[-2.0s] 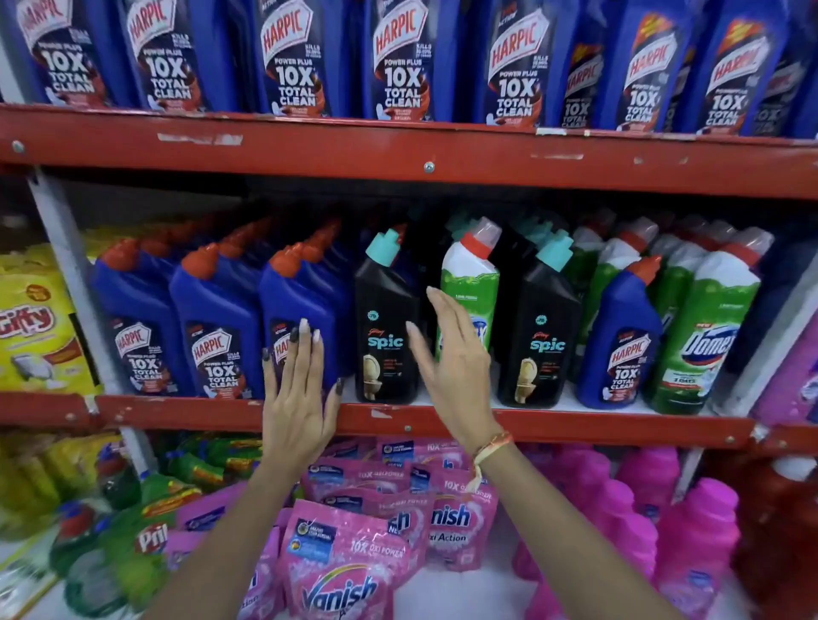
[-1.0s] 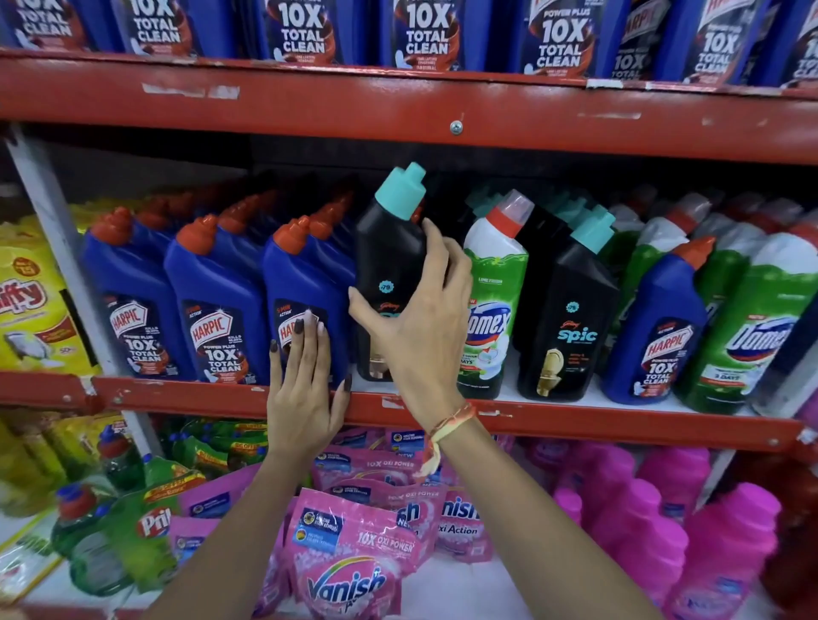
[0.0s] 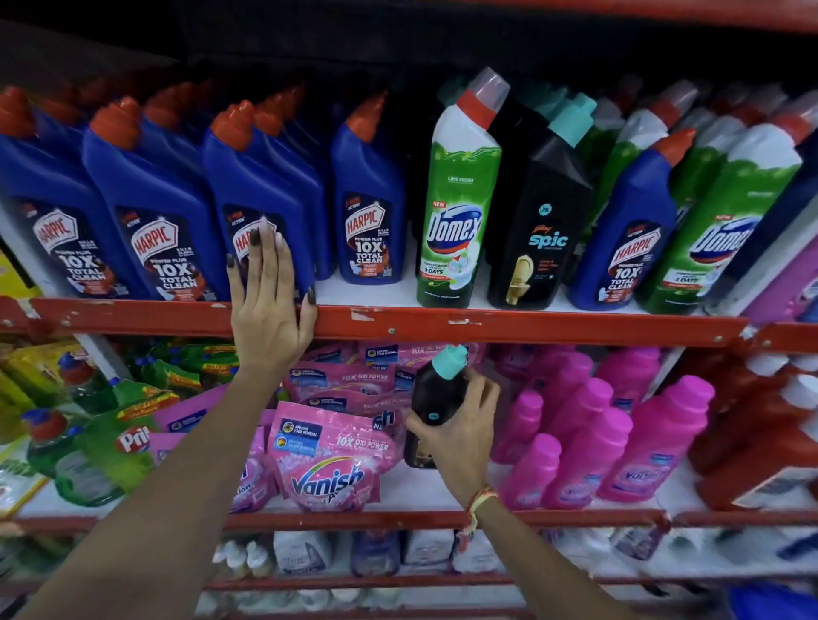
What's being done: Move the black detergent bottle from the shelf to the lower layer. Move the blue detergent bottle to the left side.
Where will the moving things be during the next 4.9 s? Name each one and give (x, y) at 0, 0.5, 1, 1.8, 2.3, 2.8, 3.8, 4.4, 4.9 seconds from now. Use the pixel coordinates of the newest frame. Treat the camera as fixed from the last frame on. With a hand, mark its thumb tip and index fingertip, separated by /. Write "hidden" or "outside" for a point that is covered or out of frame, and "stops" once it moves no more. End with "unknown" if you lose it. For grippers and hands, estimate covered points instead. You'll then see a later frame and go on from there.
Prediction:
black Spic bottle with teal cap: (436, 409) (430, 430) (447, 430) stops
blue Harpic bottle with red cap: (628, 228) (628, 228) (628, 228) (628, 228) (631, 230) (622, 164) (365, 216) (371, 225) (371, 225)
left hand: (303, 282)/(270, 234) (300, 282)/(268, 236) (302, 280)/(270, 234) (348, 272)/(318, 217) (347, 271)/(316, 217) (338, 267)/(307, 212) (313, 272)/(287, 222) (322, 267)/(296, 222) (340, 250)/(319, 190)
right hand: (406, 415)/(455, 375) (406, 438)/(445, 405) (437, 358)/(472, 331) (620, 184)/(699, 172) (594, 225)/(685, 196) (569, 150)/(683, 120) (318, 205)/(397, 186) (344, 191)/(407, 155) (487, 185)/(524, 155)

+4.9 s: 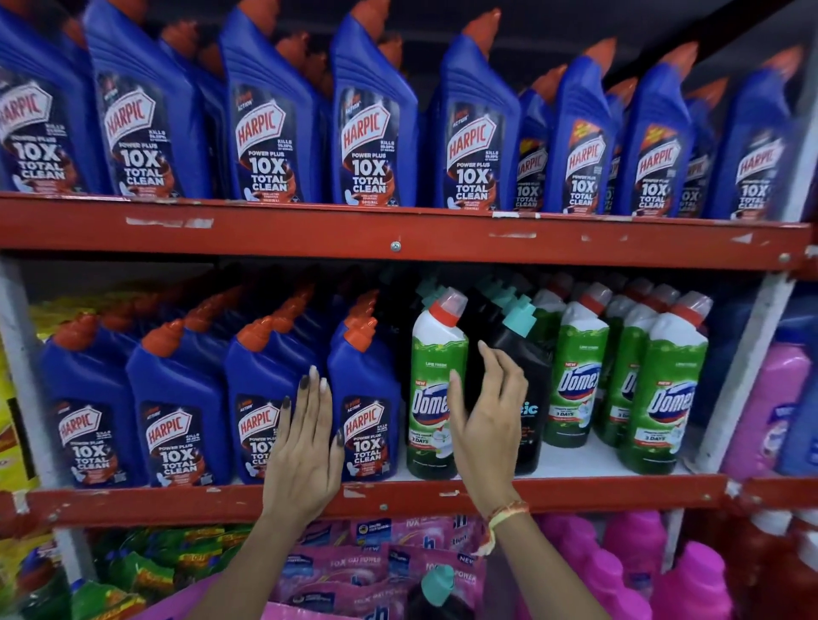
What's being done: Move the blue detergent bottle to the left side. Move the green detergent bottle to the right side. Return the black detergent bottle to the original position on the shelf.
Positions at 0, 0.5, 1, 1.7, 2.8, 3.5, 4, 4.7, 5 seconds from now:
black Spic bottle with teal cap: (438, 611) (438, 611) (438, 611) (438, 611) (438, 611) outside (438, 574) (440, 396) (437, 395)
green and white Domex bottle: (436, 387) (438, 386) (513, 371) (593, 385) stops
right hand: (459, 371)/(486, 346) (409, 402)/(460, 377) (476, 395)/(533, 358) (562, 407)/(592, 392) (445, 590)/(475, 560) outside/(458, 615) (393, 562)/(448, 504) (403, 377)/(477, 355) (402, 373)/(484, 351)

